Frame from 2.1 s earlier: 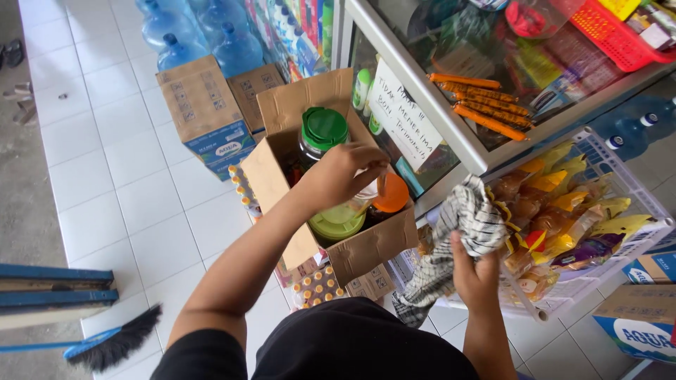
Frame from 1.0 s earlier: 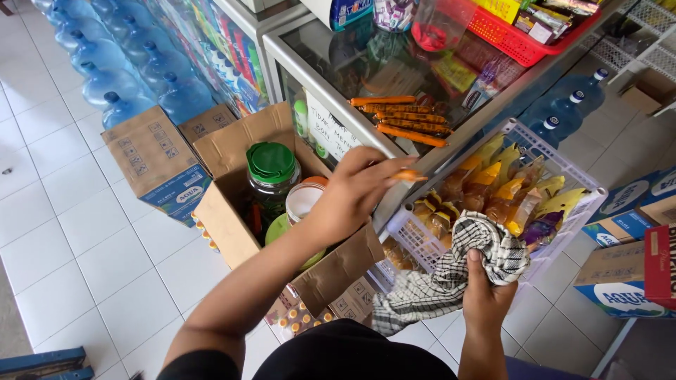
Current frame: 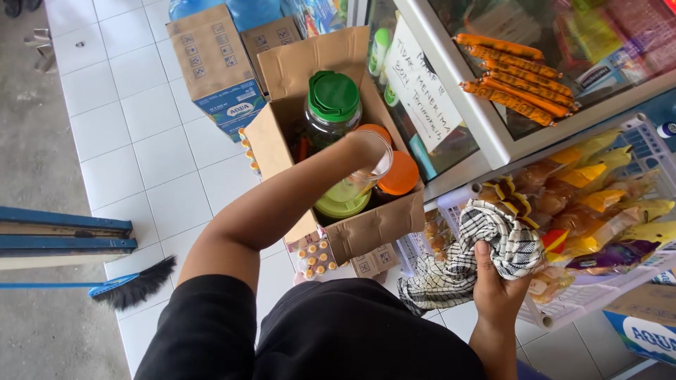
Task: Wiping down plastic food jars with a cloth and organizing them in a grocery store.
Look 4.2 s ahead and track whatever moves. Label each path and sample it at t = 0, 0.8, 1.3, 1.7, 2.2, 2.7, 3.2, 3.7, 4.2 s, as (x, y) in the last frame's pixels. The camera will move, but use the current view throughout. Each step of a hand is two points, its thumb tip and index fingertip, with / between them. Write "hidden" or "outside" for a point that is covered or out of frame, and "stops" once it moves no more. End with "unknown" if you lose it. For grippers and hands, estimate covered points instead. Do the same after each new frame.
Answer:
checkered cloth: (481, 253) (399, 220) (398, 258) (431, 270) (458, 274) (450, 263) (436, 270) (378, 237) (399, 267)
orange wrapped sausage stick: hidden hidden (381, 218) (511, 160) (532, 124) (511, 109) stops
left hand: (371, 161)/(378, 159) (386, 217)/(393, 207) (386, 237)/(395, 223) (476, 163)/(506, 134) (502, 130)/(545, 125) (353, 156)/(371, 156) (373, 161)/(366, 159) (382, 217)/(394, 212) (392, 282)/(403, 267)
right hand: (483, 246)/(501, 229) (396, 237)/(413, 206) (385, 245)/(390, 228) (436, 257)/(437, 243) (463, 263)/(466, 251) (457, 251)/(461, 237) (449, 259)/(453, 244) (385, 236)/(390, 200) (374, 269)/(380, 242)

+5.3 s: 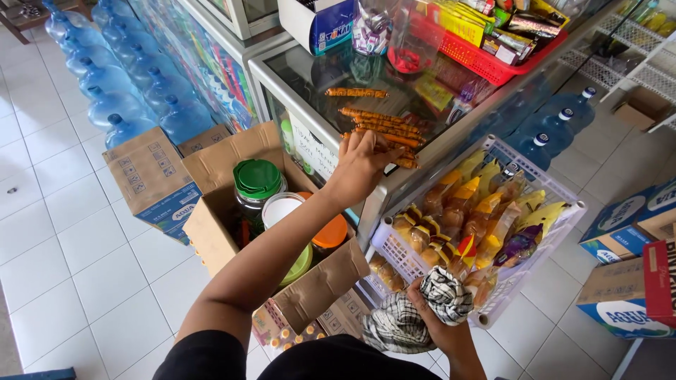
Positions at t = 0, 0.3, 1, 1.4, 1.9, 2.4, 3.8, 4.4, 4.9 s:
checkered cloth: (420, 309) (425, 296) (316, 254) (319, 236) (269, 334) (350, 296) (273, 311) (318, 281) (272, 236)
clear plastic jar with yellow-green label: (282, 211) (282, 211) (292, 230) (281, 275) (243, 271) (237, 290) (235, 233) (239, 244) (255, 289)
left hand: (381, 169)/(404, 152) (342, 169)/(324, 128) (295, 259)/(270, 215) (251, 266)/(288, 244) (227, 294)/(260, 255) (232, 345)/(227, 256) (235, 293)/(179, 224) (192, 238)/(249, 221) (222, 256)/(277, 253)
right hand: (413, 292)/(414, 289) (430, 282)/(423, 268) (328, 247)/(348, 204) (296, 237)/(291, 216) (271, 275)/(282, 232) (348, 292)/(349, 272) (274, 268)/(260, 242) (332, 274)/(339, 243) (262, 238)/(256, 223)

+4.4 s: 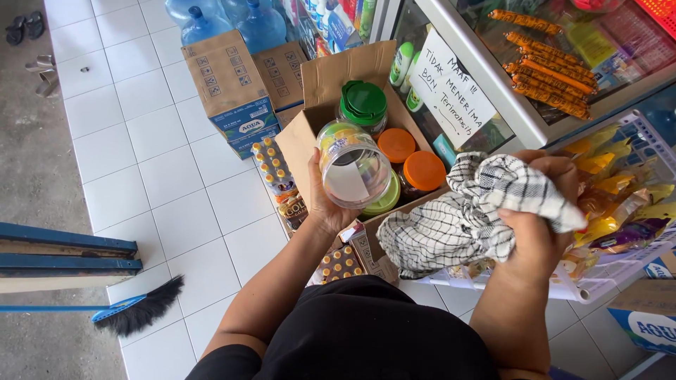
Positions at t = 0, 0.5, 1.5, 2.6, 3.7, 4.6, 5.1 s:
checkered cloth: (481, 211) (401, 162) (399, 201) (383, 208) (400, 211) (420, 205) (420, 205)
clear plastic jar with yellow-green label: (352, 167) (364, 213) (318, 226) (334, 192) (342, 202) (298, 183) (349, 183)
orange wrapped sausage stick: (550, 100) (550, 100) (550, 100) (550, 100) (550, 100) (550, 100) (529, 111)
left hand: (309, 151)/(361, 147) (338, 174)/(385, 184) (280, 218)/(305, 198) (291, 187)/(326, 190) (301, 186)/(329, 198) (268, 185)/(305, 173) (313, 180)/(344, 176)
right hand: (501, 207)/(520, 176) (391, 163)/(382, 148) (389, 200)/(393, 187) (381, 204)/(381, 186) (399, 209)/(393, 189) (547, 110)/(559, 88) (531, 127)/(546, 107)

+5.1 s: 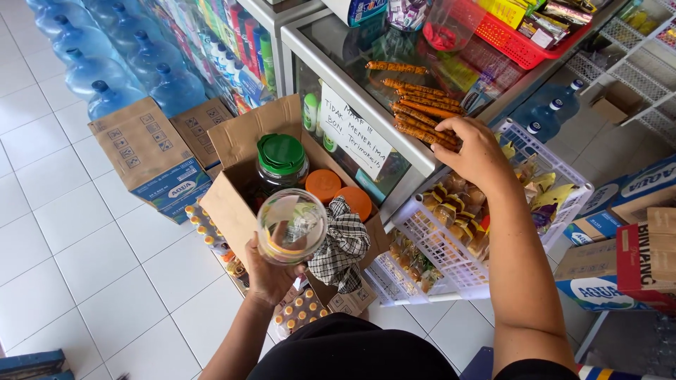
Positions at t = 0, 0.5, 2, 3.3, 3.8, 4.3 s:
clear plastic jar with yellow-green label: (290, 227) (315, 217) (337, 247) (350, 252) (352, 256) (349, 248)
orange wrapped sausage stick: (425, 135) (412, 128) hidden hidden hidden hidden
plain orange sausage stick: (429, 109) (429, 109) (429, 109) (441, 97) hidden hidden
left hand: (251, 233)/(285, 220) (276, 220)/(315, 212) (306, 235)/(356, 253) (306, 229)/(349, 234) (316, 238)/(354, 252) (311, 227)/(351, 233)
right hand: (434, 146)/(441, 128) (432, 143)/(427, 114) (443, 92)/(442, 78) (448, 123)/(443, 98) (382, 212)/(367, 206) (448, 110)/(455, 97)

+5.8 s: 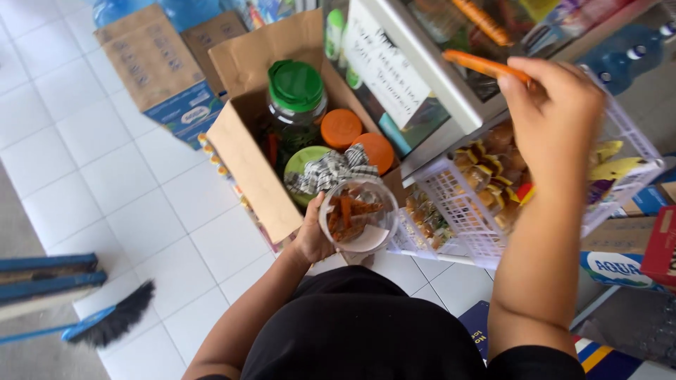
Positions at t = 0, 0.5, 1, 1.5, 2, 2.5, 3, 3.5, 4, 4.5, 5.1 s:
clear plastic jar with yellow-green label: (358, 214) (365, 231) (347, 229) (363, 224) (342, 221) (343, 210) (332, 215) (198, 214) (211, 204) (180, 177) (101, 228)
orange wrapped sausage stick: outside outside outside outside outside (394, 159) (341, 223) hidden hidden hidden hidden
orange wrapped sausage stick: (482, 21) (482, 21) (459, 12) (358, 227) hidden hidden hidden hidden hidden hidden hidden
orange wrapped sausage stick: (486, 66) (378, 233) hidden hidden hidden hidden hidden hidden hidden hidden hidden
left hand: (318, 191)/(362, 200) (328, 196)/(367, 207) (308, 198)/(352, 206) (317, 194)/(362, 208) (301, 194)/(346, 202) (297, 189)/(344, 199) (289, 196)/(339, 211) (161, 219)/(219, 201) (165, 209)/(218, 199) (165, 182)/(202, 164) (99, 228)/(125, 196)
right hand: (504, 84)/(512, 69) (377, 245)/(381, 227) (473, 38)/(477, 27) (401, 232)/(408, 216) outside (407, 170)/(412, 151) (358, 217)/(351, 198) (448, 290)/(448, 277) unknown

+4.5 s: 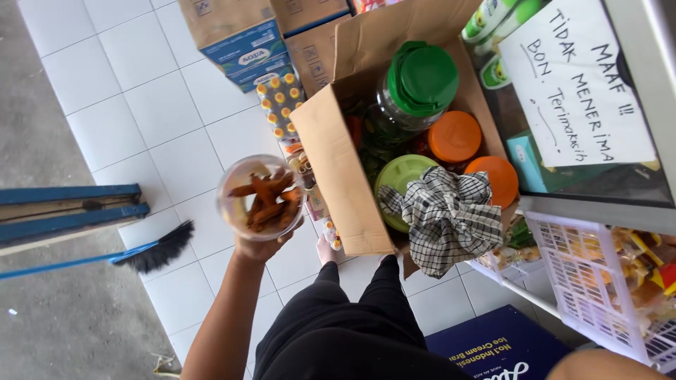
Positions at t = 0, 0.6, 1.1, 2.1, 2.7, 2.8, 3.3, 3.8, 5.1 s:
checkered cloth: (446, 216) (446, 216) (446, 216) (446, 216) (446, 216) (446, 216) (446, 216) (446, 216) (482, 303)
clear plastic jar with yellow-green label: (261, 197) (170, 249) (177, 272) (422, 298) (434, 290) (422, 299) (416, 334) (393, 342) (395, 330)
orange jar lid: hidden hidden hidden outside outside outside (548, 376) (501, 338) hidden
left hand: (246, 207)/(285, 180) (169, 251)/(194, 207) (164, 275)/(191, 231) (383, 266)/(414, 269) (413, 268)/(435, 281) (415, 276)/(433, 277) (443, 295)/(451, 271) (418, 312)/(442, 270) (425, 282)/(434, 276)
right hand: (562, 262)/(546, 226) (354, 137)/(353, 132) (360, 137)/(359, 136) outside outside outside outside/(596, 346) (467, 362)/(537, 307) (431, 320)/(427, 293)

